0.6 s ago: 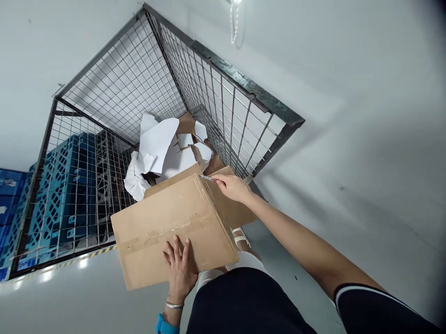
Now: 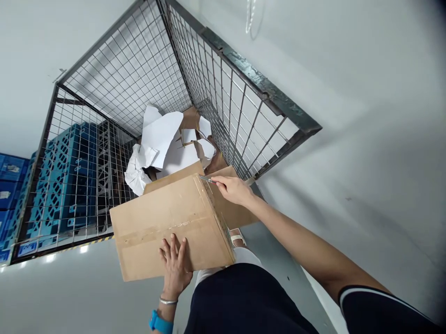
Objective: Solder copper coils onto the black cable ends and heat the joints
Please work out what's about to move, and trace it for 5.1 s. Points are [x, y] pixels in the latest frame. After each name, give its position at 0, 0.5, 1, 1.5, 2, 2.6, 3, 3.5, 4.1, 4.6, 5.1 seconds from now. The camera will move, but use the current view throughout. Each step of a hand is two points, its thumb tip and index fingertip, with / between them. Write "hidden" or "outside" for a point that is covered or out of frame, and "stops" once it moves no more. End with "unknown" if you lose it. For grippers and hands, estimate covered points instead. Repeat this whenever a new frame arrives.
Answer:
red utility knife: [215, 182] [223, 199] [233, 228] [256, 268] [226, 218] [121, 243] [122, 256] [121, 258] [122, 257] [121, 262] [121, 258]
brown cardboard box: [173, 227] [170, 223] [168, 218] [171, 219] [183, 229] [157, 243] [147, 247] [144, 248] stops
left hand: [184, 269]/[184, 240] [183, 267]/[180, 238] [183, 264]/[178, 233] [183, 263]/[179, 230] [155, 264]/[135, 256] [149, 258]/[141, 265] stops
right hand: [219, 184]/[211, 179] [228, 200]/[217, 198] [240, 229]/[228, 225] [266, 269]/[253, 267] [219, 226]/[227, 210] [130, 235]/[134, 237] [131, 252]/[137, 253] [131, 252]/[136, 256] [132, 252]/[136, 254] [130, 254]/[136, 257] [130, 252]/[135, 253]

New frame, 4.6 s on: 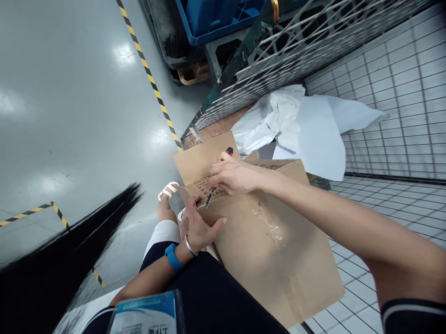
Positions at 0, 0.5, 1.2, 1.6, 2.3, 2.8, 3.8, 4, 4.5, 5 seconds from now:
red utility knife: [217, 179] [221, 174] [222, 174] [244, 163] [349, 109] [319, 199] [259, 199] [260, 200] [263, 207] [269, 226]
brown cardboard box: [270, 238] [270, 237] [270, 235] [270, 235] [265, 233] [269, 245] [278, 256] [278, 256] [278, 253] [272, 252]
left hand: [222, 219]/[200, 198] [223, 219]/[200, 198] [222, 220]/[200, 198] [217, 219]/[197, 197] [208, 213]/[208, 197] [225, 192]/[221, 187] [231, 180]/[227, 185] [230, 180]/[227, 185] [228, 178]/[223, 182] [224, 176]/[220, 180]
right hand: [221, 182]/[215, 189] [224, 179]/[219, 185] [225, 181]/[223, 187] [248, 169]/[245, 175] [324, 120]/[315, 130] [318, 206]/[313, 208] [255, 197]/[247, 189] [255, 197]/[247, 186] [257, 203]/[248, 196] [266, 224]/[253, 214]

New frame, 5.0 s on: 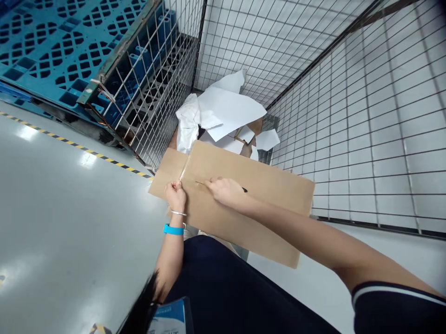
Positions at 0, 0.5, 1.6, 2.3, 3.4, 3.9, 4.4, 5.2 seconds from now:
red utility knife: [219, 186] [238, 192] [289, 207] [347, 224] [314, 227] [236, 158] [237, 160] [223, 170]
brown cardboard box: [242, 199] [242, 200] [239, 193] [233, 191] [249, 208] [250, 202] stops
left hand: [178, 182]/[178, 186] [176, 180]/[176, 184] [198, 172]/[190, 160] [196, 169]/[184, 158] [179, 182]/[175, 182] [179, 182]/[178, 183] [181, 184]/[180, 191] [182, 187]/[183, 192]
right hand: [213, 187]/[208, 187] [234, 192]/[225, 193] [286, 207]/[272, 203] [332, 223]/[318, 222] [297, 222]/[300, 221] [225, 167]/[232, 155] [227, 169]/[233, 157] [218, 174]/[219, 165]

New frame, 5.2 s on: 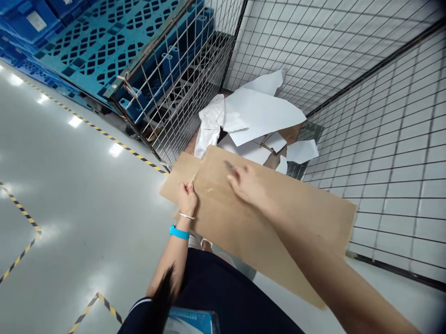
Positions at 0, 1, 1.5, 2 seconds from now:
red utility knife: [236, 173] [213, 185] outside [414, 298]
brown cardboard box: [265, 213] [265, 213] [264, 206] [250, 198]
left hand: [189, 184]/[190, 189] [188, 183]/[189, 188] [175, 184]/[175, 192] [178, 175]/[172, 182]
right hand: [229, 177]/[233, 168] [207, 182]/[202, 177] outside [414, 301]/[402, 276]

